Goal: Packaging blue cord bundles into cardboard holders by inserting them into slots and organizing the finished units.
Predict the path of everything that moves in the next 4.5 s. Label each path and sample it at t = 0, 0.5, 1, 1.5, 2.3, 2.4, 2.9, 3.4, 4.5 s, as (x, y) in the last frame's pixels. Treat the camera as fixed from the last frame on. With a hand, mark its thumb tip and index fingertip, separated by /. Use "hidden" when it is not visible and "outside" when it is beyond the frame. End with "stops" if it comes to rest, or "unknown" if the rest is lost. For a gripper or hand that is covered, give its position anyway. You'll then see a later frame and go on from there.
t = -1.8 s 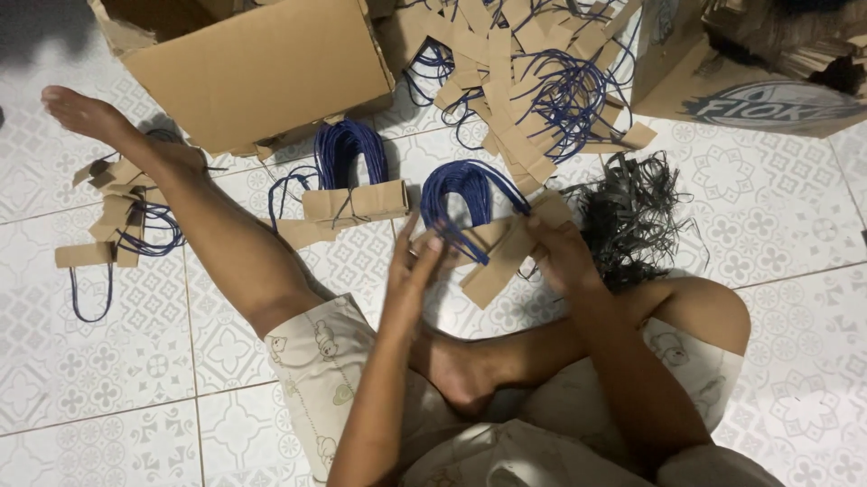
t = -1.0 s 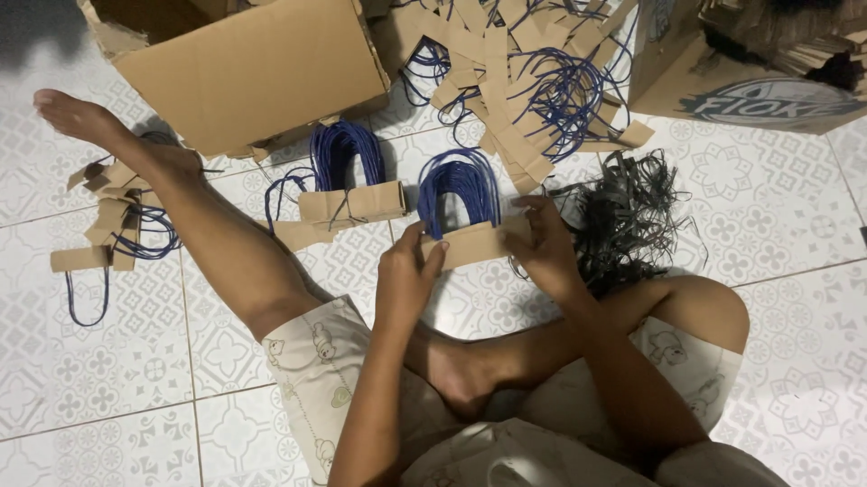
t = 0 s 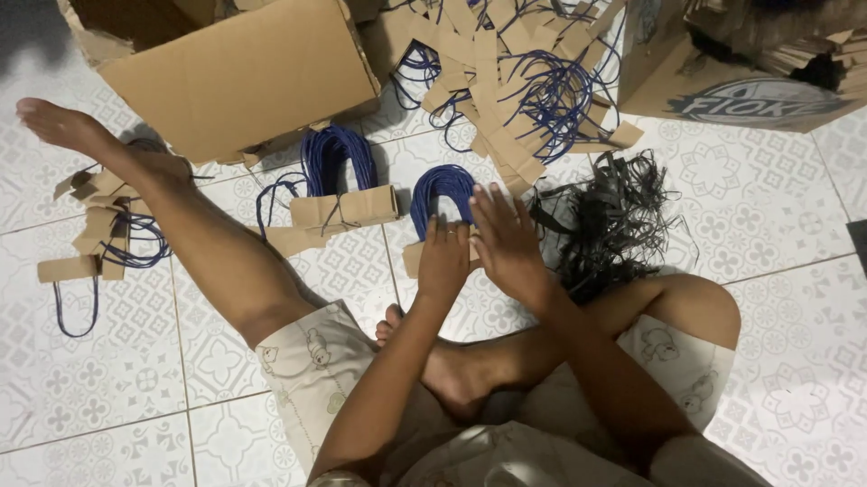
bunch of blue cord handles with cardboard strips: (451, 230) (452, 225) (453, 222) (460, 222) (458, 223) (458, 223) (463, 222) (463, 230) (469, 234)
left hand: (485, 262)/(461, 225) (470, 237)/(465, 224) (482, 249)/(461, 228) (490, 260)/(468, 226) (454, 259)/(461, 225) (454, 258)/(460, 227) (496, 268)/(466, 201) (367, 260)/(376, 243) (406, 226)/(432, 239)
right hand: (474, 235)/(473, 199) (464, 219)/(471, 193) (424, 227)/(423, 208) (488, 265)/(484, 216) (497, 262)/(495, 217) (497, 260)/(495, 220) (528, 210)/(524, 177) (528, 187)/(519, 202) (515, 189)/(507, 214)

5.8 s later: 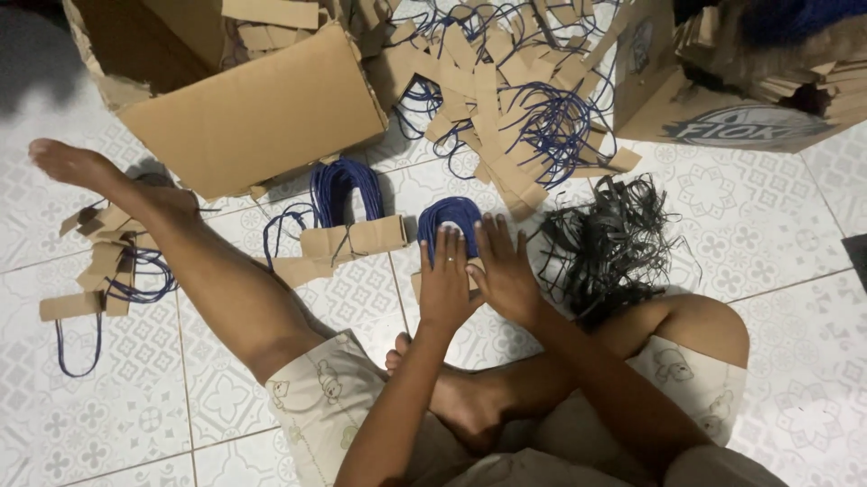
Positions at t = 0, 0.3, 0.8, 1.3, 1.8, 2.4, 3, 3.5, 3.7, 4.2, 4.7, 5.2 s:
bunch of blue cord handles with cardboard strips: hidden hidden (518, 154) (523, 144) (537, 139) (618, 111) (570, 203) (518, 276) (516, 290) (496, 297) (461, 275) (454, 281)
left hand: (486, 289)/(461, 239) (482, 288)/(462, 251) (483, 289)/(461, 254) (487, 287)/(463, 254) (487, 287)/(466, 252) (512, 287)/(484, 242) (527, 276)/(497, 230) (486, 294)/(455, 255) (459, 307)/(461, 273) (471, 342)/(463, 310) (438, 299)/(418, 277) (440, 300)/(428, 279)
right hand: (467, 266)/(477, 223) (469, 264)/(477, 222) (506, 195)/(513, 178) (489, 184)/(515, 162) (535, 171)/(538, 167) (617, 156)/(616, 164) (583, 237)/(575, 228) (540, 306)/(530, 306) (541, 294)/(527, 293) (509, 313)/(502, 301) (512, 259)/(530, 218) (514, 261)/(524, 249)

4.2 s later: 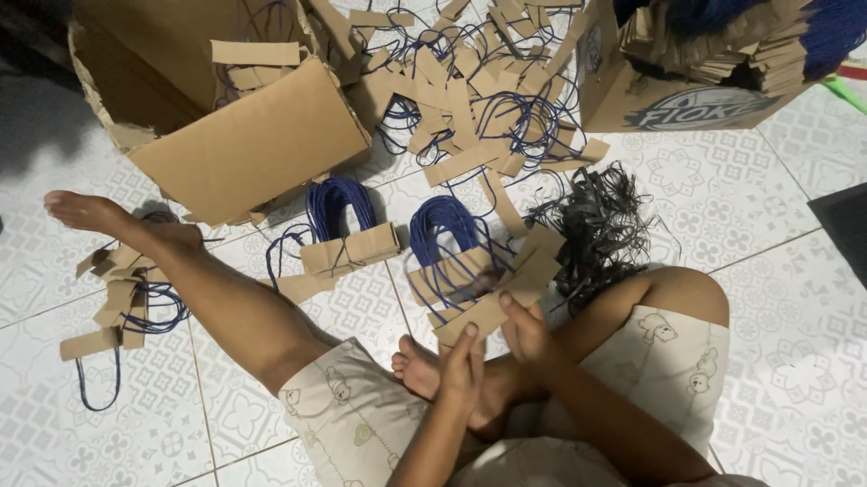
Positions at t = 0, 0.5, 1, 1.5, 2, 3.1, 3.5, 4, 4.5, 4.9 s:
bunch of blue cord handles with cardboard strips: (492, 287) (457, 269) (451, 277) (442, 275) (431, 271) (438, 281) (453, 268) (447, 273) (455, 285) (455, 292)
left hand: (473, 332)/(462, 304) (438, 293)/(417, 276) (439, 296)/(427, 279) (426, 278)/(413, 252) (417, 268)/(422, 253) (458, 302)/(445, 275) (432, 277)/(430, 261) (440, 282)/(421, 252) (452, 282)/(456, 270) (451, 292)/(452, 284)
right hand: (507, 301)/(498, 291) (503, 248)/(516, 209) (506, 252)/(514, 240) (507, 253)/(513, 254) (475, 299)/(488, 246) (481, 298)/(474, 272) (493, 284)/(494, 267) (483, 287)/(481, 273) (496, 222)/(478, 226) (481, 236)/(474, 241)

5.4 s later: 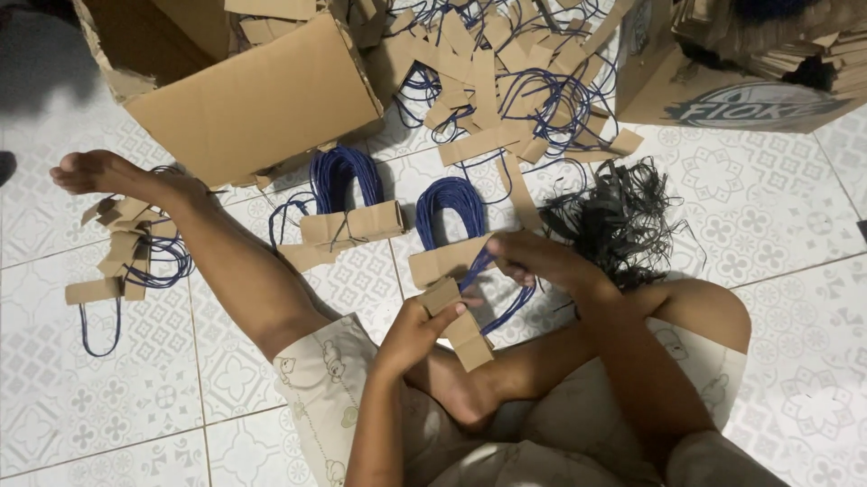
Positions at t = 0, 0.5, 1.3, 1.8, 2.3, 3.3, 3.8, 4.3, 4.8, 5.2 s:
bunch of blue cord handles with cardboard strips: (467, 310) (464, 300) (455, 308) (455, 311) (451, 305) (455, 266) (456, 253) (459, 248) (459, 241) (457, 236)
left hand: (465, 305)/(465, 302) (461, 296)/(463, 295) (455, 296)/(458, 303) (454, 301)/(455, 310) (448, 289)/(450, 290) (434, 278)/(429, 259) (424, 276)/(418, 262) (435, 266)/(419, 255) (489, 282)/(470, 235) (477, 279)/(470, 242)
right hand: (494, 239)/(508, 262) (475, 265)/(463, 220) (477, 257)/(464, 236) (488, 252)/(493, 277) (479, 257)/(468, 244) (480, 278)/(480, 270) (490, 254)/(487, 249) (499, 249)/(494, 233) (495, 249)/(487, 235) (498, 266)/(494, 232)

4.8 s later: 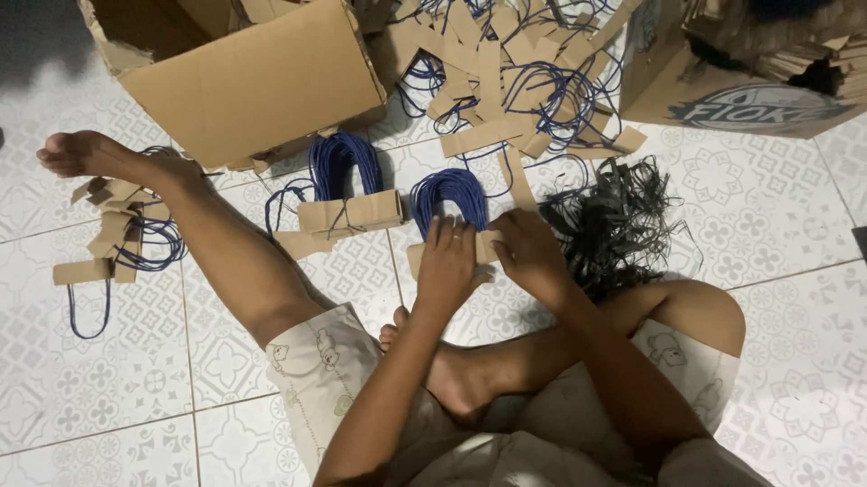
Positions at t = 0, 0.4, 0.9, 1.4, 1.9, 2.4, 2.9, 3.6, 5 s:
left hand: (487, 275)/(469, 227) (474, 272)/(468, 235) (467, 259)/(463, 237) (483, 266)/(466, 240) (484, 268)/(465, 245) (483, 267)/(464, 254) (481, 263)/(472, 250) (482, 259)/(470, 248) (483, 264)/(464, 231)
right hand: (494, 242)/(487, 228) (496, 260)/(493, 225) (495, 259)/(503, 214) (483, 237)/(493, 227) (454, 221)/(443, 216) (451, 217)/(448, 195) (445, 201)/(438, 192) (466, 190)/(474, 153) (500, 240)/(500, 213)

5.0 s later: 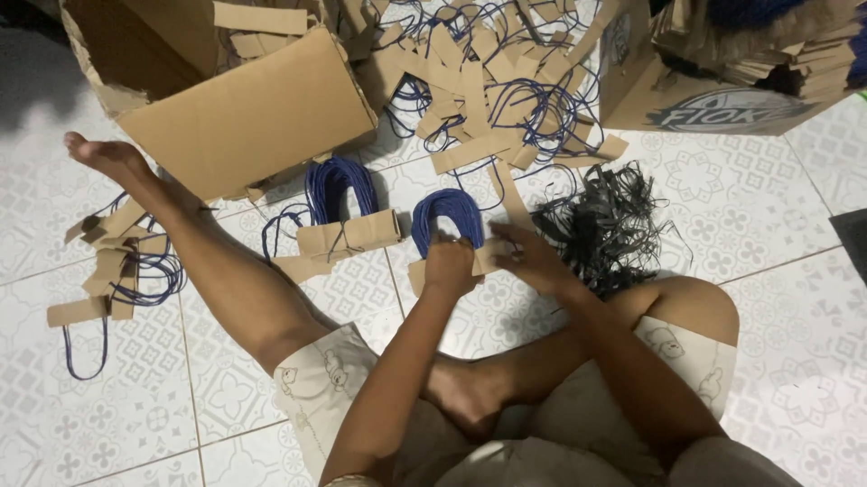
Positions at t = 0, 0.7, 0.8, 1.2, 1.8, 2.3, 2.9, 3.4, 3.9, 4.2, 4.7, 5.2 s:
single blue cord handle with cardboard strip: (473, 153) (473, 153) (473, 153) (473, 153) (473, 153) (473, 153) (473, 153) (491, 171) (484, 271) (462, 272) (460, 263) (457, 263)
left hand: (479, 279)/(458, 248) (474, 294)/(456, 239) (469, 308)/(449, 229) (429, 306)/(402, 263) (412, 275)/(384, 261) (388, 253)/(409, 261) (382, 256)/(393, 262) (420, 276)/(407, 255) (484, 278)/(466, 254) (439, 268)/(434, 271) (433, 270)/(417, 276) (443, 271)/(438, 243)
right hand: (494, 255)/(492, 228) (494, 268)/(498, 216) (492, 282)/(497, 217) (489, 282)/(482, 233) (529, 204)/(510, 217) (504, 214)/(486, 232) (502, 208)/(495, 207) (516, 186)/(509, 179) (558, 205)/(547, 202) (506, 233)/(515, 201) (496, 252)/(486, 241) (491, 254)/(488, 241)

